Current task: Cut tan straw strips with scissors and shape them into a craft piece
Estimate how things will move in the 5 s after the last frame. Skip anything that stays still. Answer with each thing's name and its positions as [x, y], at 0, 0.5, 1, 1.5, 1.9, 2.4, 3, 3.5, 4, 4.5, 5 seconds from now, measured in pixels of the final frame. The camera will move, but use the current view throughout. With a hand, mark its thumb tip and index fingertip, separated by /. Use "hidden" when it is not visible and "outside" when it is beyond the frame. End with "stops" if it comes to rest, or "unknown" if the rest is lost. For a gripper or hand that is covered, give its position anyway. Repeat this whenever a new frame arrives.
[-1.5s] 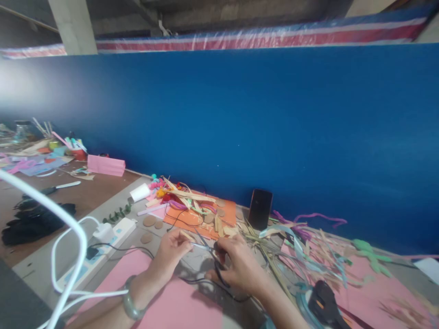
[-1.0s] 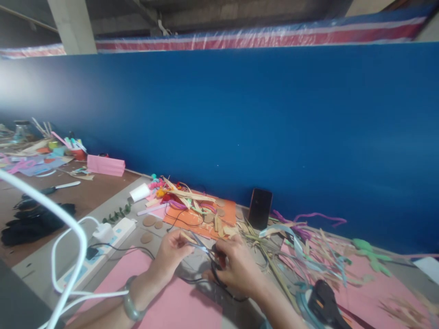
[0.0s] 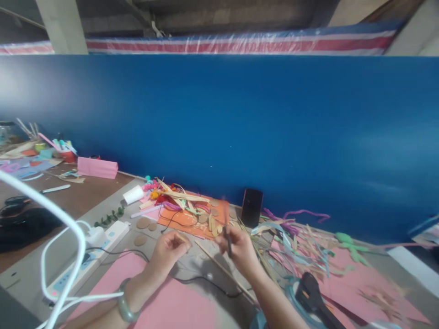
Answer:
black-handled scissors: [227, 233] [249, 206] [272, 235] [275, 243] [256, 248] [240, 250] [242, 246] stops
long thin wooden stick: [221, 268] [221, 268] [221, 268] [221, 268] [221, 268] [221, 268] [216, 262] [217, 229] [218, 230] [223, 267] [228, 259]
short tan straw strip: [184, 239] [182, 239] [181, 247] hidden hidden hidden [185, 231] [203, 251] [205, 255] [186, 238] [187, 250]
left hand: [191, 244]/[187, 249] [189, 243]/[185, 247] [187, 246]/[187, 250] [184, 254]/[183, 253] [186, 256]/[186, 256] [188, 249]/[187, 252] [188, 239]/[185, 238] [201, 254]/[200, 256] [205, 257]/[199, 264] [189, 235]/[185, 242] [184, 247]/[184, 250]
right hand: [210, 243]/[224, 250] [243, 213]/[247, 219] [279, 245]/[284, 245] [283, 252]/[288, 253] [267, 258]/[266, 252] [246, 260]/[247, 250] [236, 277]/[237, 278] [204, 250]/[209, 251] [210, 244]/[212, 259] [246, 265]/[250, 279] [249, 260]/[255, 275]

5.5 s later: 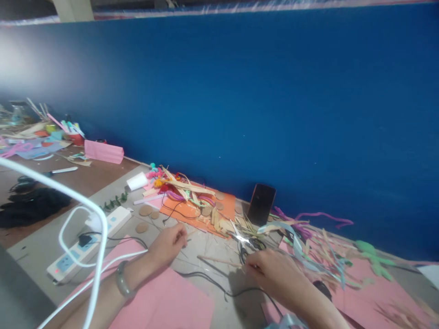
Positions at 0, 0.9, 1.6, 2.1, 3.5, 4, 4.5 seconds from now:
long thin wooden stick: [230, 263] [241, 263] [247, 267] [231, 233] [197, 249] [201, 244] [201, 244]
short tan straw strip: [189, 239] [186, 237] [186, 236] [196, 241] [205, 263] stops
left hand: [183, 238]/[185, 241] [182, 235]/[182, 239] [183, 236]/[185, 238] [198, 242]/[194, 244] [209, 256]/[205, 266] [207, 253]/[204, 259] [206, 258]/[204, 263]
right hand: [255, 262]/[263, 279] [263, 262]/[273, 280] [265, 266]/[282, 283] [245, 242]/[251, 259] [204, 253]/[198, 272] [208, 245]/[217, 274] [208, 245]/[216, 273]

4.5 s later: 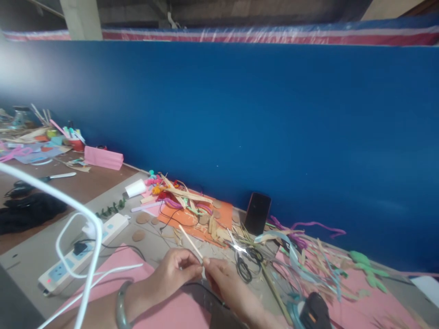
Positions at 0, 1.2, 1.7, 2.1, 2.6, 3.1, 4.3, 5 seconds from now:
long thin wooden stick: [198, 253] [193, 257] [229, 229] [218, 238] [202, 251] [195, 256] [195, 255] [216, 234]
short tan straw strip: [204, 271] [201, 272] [199, 251] [203, 261] [202, 262] [206, 259] [202, 275] [173, 220]
left hand: [203, 267]/[200, 273] [206, 265]/[201, 278] [198, 255]/[196, 266] [205, 263]/[200, 274] [202, 263]/[199, 271] [204, 264]/[200, 274] [206, 268]/[203, 278] [169, 220]/[170, 226]
right hand: [204, 254]/[212, 283] [200, 260]/[196, 284] [227, 240]/[233, 267] unknown

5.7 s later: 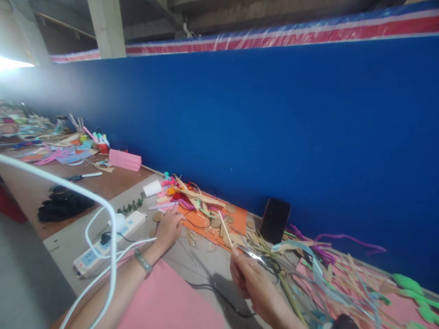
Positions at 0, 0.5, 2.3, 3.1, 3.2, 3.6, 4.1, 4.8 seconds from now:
long thin wooden stick: [229, 239] [227, 239] [231, 236] [230, 238] [230, 238] [230, 237] [233, 245] [233, 247]
short tan straw strip: hidden hidden [186, 222] hidden hidden hidden [198, 232] [218, 264]
left hand: [180, 222]/[186, 222] [189, 227]/[192, 232] [182, 221]/[182, 227] [191, 231]/[202, 231] [189, 231]/[203, 228] [189, 226]/[191, 231] [197, 232]/[197, 235] [218, 264]/[213, 270]
right hand: [232, 248]/[240, 277] [232, 249]/[239, 276] [235, 245]/[241, 274] [233, 245]/[239, 272] [233, 245]/[239, 272] [233, 245]/[239, 272] [226, 252]/[234, 266] [222, 254]/[232, 267]

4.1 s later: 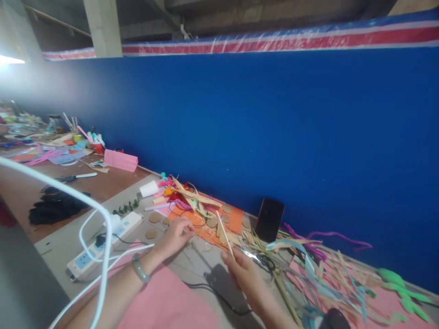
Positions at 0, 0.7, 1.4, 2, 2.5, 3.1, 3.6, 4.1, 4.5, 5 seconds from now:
long thin wooden stick: [228, 244] [229, 246] [207, 255] [215, 249] [207, 253] [210, 252] [212, 251] [210, 252] [229, 240] [208, 254]
short tan straw strip: [194, 232] [214, 263] [212, 264] [213, 259] [212, 263] [213, 262] [219, 256] [211, 264] [211, 252] [213, 264]
left hand: [193, 232]/[194, 234] [215, 262]/[209, 269] [215, 261]/[208, 271] [210, 258]/[207, 265] [213, 258]/[208, 266] [213, 260]/[209, 267] [212, 258]/[207, 267] [212, 261]/[208, 268] [210, 254]/[207, 262] [214, 261]/[209, 269]
right hand: [222, 250]/[229, 264] [219, 252]/[228, 265] [211, 259]/[209, 281] [218, 252]/[228, 279] [209, 261]/[219, 280] [215, 255]/[224, 285] [213, 258]/[218, 278] [215, 255]/[223, 287] [232, 244]/[237, 269] [210, 259]/[221, 290]

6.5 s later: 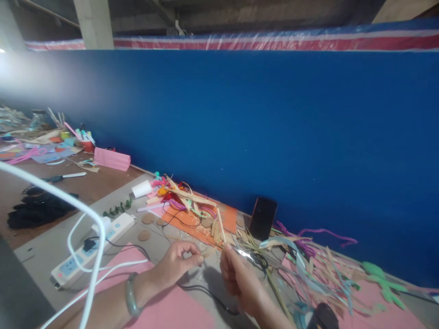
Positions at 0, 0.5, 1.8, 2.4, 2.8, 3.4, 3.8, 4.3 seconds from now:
long thin wooden stick: [224, 236] [202, 254] [222, 236] [221, 238] [216, 249] [223, 248] [223, 248] [200, 254]
short tan straw strip: [206, 254] [206, 265] [185, 241] [188, 239] [205, 261] [204, 261] [208, 264] [209, 259]
left hand: [205, 256]/[201, 264] [208, 264]/[203, 270] [177, 240]/[184, 245] [187, 240]/[188, 243] [202, 257]/[202, 253] [199, 247]/[202, 256] [206, 264]/[201, 269] [208, 259]/[203, 267]
right hand: [225, 243]/[228, 268] [206, 261]/[215, 291] [223, 244]/[228, 270] [221, 245]/[225, 270] [205, 262]/[205, 270] [212, 258]/[219, 268] [212, 257]/[219, 269] [206, 262]/[205, 277]

